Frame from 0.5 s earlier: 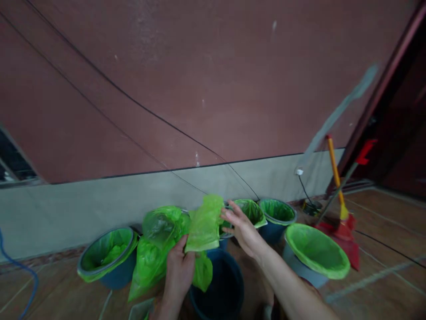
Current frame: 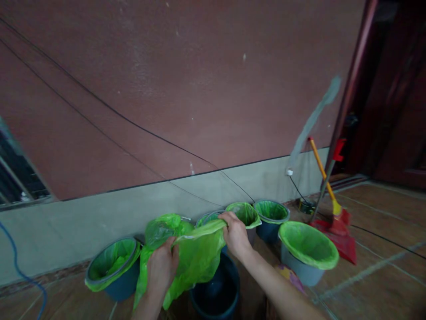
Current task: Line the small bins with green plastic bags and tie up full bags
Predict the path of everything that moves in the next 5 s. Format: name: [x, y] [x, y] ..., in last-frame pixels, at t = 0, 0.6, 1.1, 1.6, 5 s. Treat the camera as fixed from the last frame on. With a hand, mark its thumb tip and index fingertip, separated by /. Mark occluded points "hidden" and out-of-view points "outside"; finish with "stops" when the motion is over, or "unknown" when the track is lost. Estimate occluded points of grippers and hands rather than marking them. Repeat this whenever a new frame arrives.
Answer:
empty green plastic bin liner: [195, 256] [198, 264] [198, 212] [207, 234] outside
left hand: [173, 245]/[176, 240] [164, 254]/[165, 248] [121, 205]/[115, 191] [153, 233]/[153, 229] outside
right hand: [228, 228]/[215, 219] [259, 226]/[251, 222] [276, 172]/[271, 157] [271, 235]/[261, 223] [215, 281]/[220, 273]

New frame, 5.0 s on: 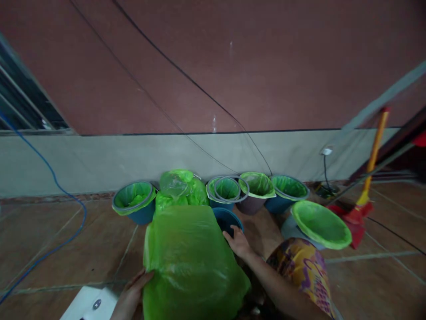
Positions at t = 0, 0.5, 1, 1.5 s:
empty green plastic bin liner: [192, 262] [181, 263] [189, 252] [191, 239]
right hand: [223, 232]/[228, 227] [207, 234]/[203, 239] unknown

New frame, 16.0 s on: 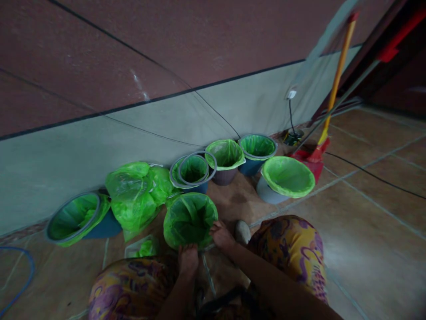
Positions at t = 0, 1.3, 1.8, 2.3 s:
left hand: [193, 251]/[197, 248] [198, 253]/[203, 249] [185, 246]/[189, 246] [204, 254]/[207, 247]

